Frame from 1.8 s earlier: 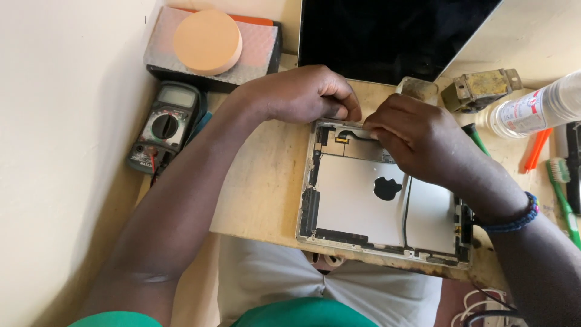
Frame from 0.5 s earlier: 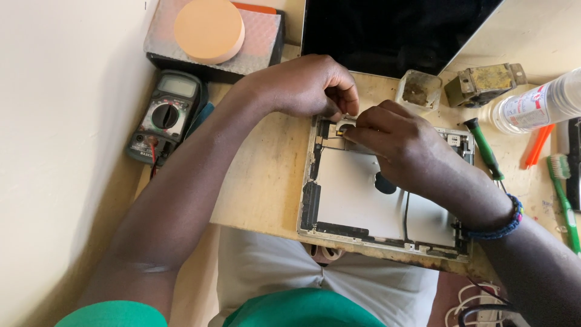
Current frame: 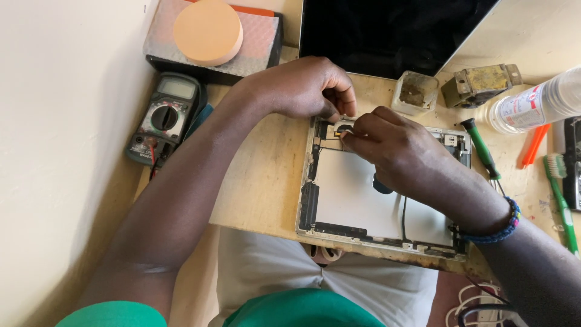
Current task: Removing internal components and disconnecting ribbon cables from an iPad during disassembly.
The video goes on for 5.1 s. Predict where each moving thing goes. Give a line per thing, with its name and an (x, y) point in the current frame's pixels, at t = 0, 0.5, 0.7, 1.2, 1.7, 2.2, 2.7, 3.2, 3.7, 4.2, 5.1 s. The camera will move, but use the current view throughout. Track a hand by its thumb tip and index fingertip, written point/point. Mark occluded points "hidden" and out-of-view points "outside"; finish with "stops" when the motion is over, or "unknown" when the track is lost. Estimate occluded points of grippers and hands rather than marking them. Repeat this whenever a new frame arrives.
thin metal needle tool: hidden hidden hidden hidden hidden hidden hidden (373, 141) (362, 135) (353, 130) hidden
right hand: (383, 143)/(348, 142) (382, 139)/(345, 142) (383, 147)/(349, 146) (373, 137)/(348, 142) (372, 137)/(347, 141) (379, 152)/(354, 147) (365, 129)/(355, 127) (351, 144)/(338, 139) (363, 137)/(349, 121) (360, 131)/(354, 143) (372, 137)/(345, 138)

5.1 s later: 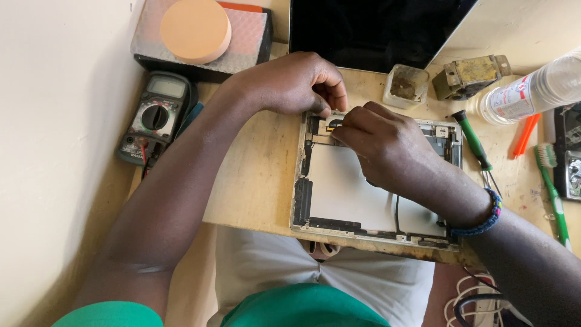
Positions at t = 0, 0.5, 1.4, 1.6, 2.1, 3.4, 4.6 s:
thin metal needle tool: hidden hidden hidden hidden (364, 163) hidden (327, 147)
right hand: (363, 131)/(336, 133) (367, 137)/(336, 132) (352, 155)/(325, 160) (347, 162)/(323, 165) (351, 160)/(333, 162) (358, 153)/(345, 154) (344, 150)/(338, 152)

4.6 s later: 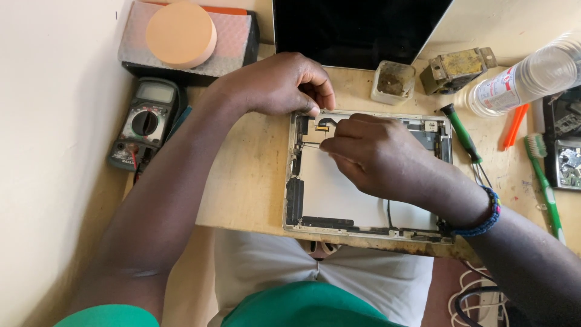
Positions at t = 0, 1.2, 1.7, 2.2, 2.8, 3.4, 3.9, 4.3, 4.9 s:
left hand: (314, 114)/(331, 112) (314, 115)/(332, 112) (314, 115)/(332, 112) (313, 115)/(331, 112) (314, 114)/(331, 114) (303, 140)/(326, 113) stops
right hand: (330, 148)/(324, 150) (340, 153)/(338, 156) (339, 153)/(338, 153) (326, 149)/(334, 155) (332, 146)/(328, 146) (320, 147)/(324, 147) (319, 149)/(324, 149) (322, 149)/(323, 148) (317, 141)/(315, 141)

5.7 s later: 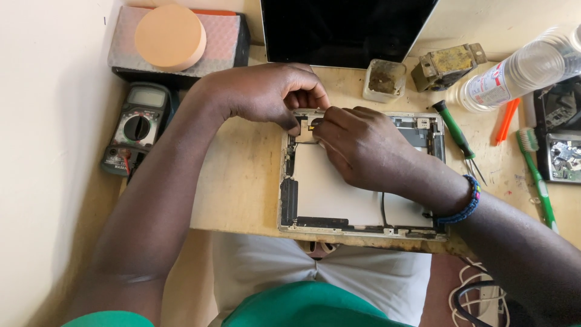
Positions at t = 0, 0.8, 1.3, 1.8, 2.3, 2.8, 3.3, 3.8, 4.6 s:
left hand: (297, 137)/(318, 111) (330, 80)/(325, 92) (292, 114)/(304, 124) (295, 110)/(307, 123) (296, 98)/(309, 112) (300, 103)/(307, 112) (300, 100)/(308, 108) (300, 120)/(301, 125) (277, 156)/(289, 168)
right hand: (324, 140)/(324, 141) (382, 93)/(371, 89) (397, 82)/(383, 82) (365, 120)/(362, 107) (336, 144)/(335, 123) (338, 143)/(336, 118) (336, 144)/(339, 122) (356, 109)/(346, 112) (346, 136)/(348, 130)

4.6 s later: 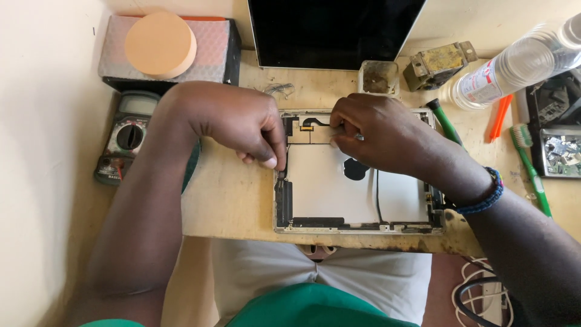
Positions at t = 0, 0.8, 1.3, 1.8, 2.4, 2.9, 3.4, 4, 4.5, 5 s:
green and black precision screwdriver: (448, 130) (448, 130) (448, 130) (448, 130) (448, 130) (448, 130) (448, 130) (455, 140) (425, 67) (284, 76)
thin metal needle tool: hidden hidden (393, 45) (396, 61) (369, 77) (347, 91) (334, 83) (327, 92) (327, 92) hidden
left hand: (269, 162)/(282, 172) (286, 125)/(290, 136) (306, 70)/(311, 75) (301, 46)/(304, 51) (308, 54)/(311, 60) (343, 96)/(346, 82) (318, 80)/(317, 83) (303, 89)/(304, 91) (274, 98)/(281, 116) (263, 102)/(285, 116)
right hand: (339, 138)/(341, 133) (374, 98)/(358, 96) (387, 74)/(388, 62) (397, 62)/(399, 52) (388, 74)/(387, 64) (357, 97)/(353, 89) (455, 82)/(450, 104) (455, 123)/(455, 123) (425, 88)/(422, 42) (294, 74)/(284, 58)

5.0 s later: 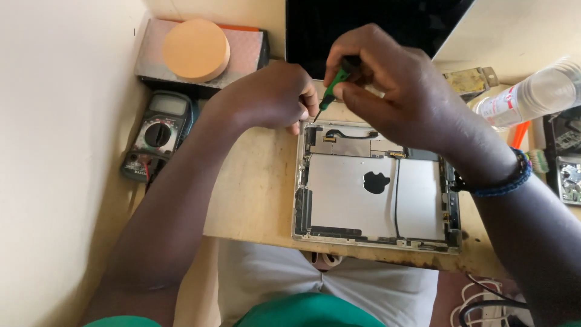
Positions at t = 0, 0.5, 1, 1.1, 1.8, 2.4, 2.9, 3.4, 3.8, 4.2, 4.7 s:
green and black precision screwdriver: (334, 87) (320, 97) (319, 99) (318, 100) (311, 117) (310, 119) (318, 106) (317, 102) (321, 102) (334, 88) (342, 82)
left hand: (293, 109)/(312, 124) (300, 114)/(306, 127) (298, 122)/(305, 126) (302, 120)/(304, 127) (291, 114)/(302, 129) (297, 119)/(301, 130) (301, 113)/(304, 123) (298, 123)/(306, 127) (295, 118)/(302, 129) (294, 115)/(308, 130) (309, 124)/(309, 131)
right hand: (337, 85)/(331, 70) (327, 97)/(314, 82) (325, 99)/(311, 84) (325, 101)/(311, 86) (293, 97)/(309, 102) (305, 104)/(297, 101) (326, 125)/(300, 94) (317, 108)/(306, 104) (329, 107)/(313, 108) (335, 96)/(322, 92) (351, 87)/(336, 84)

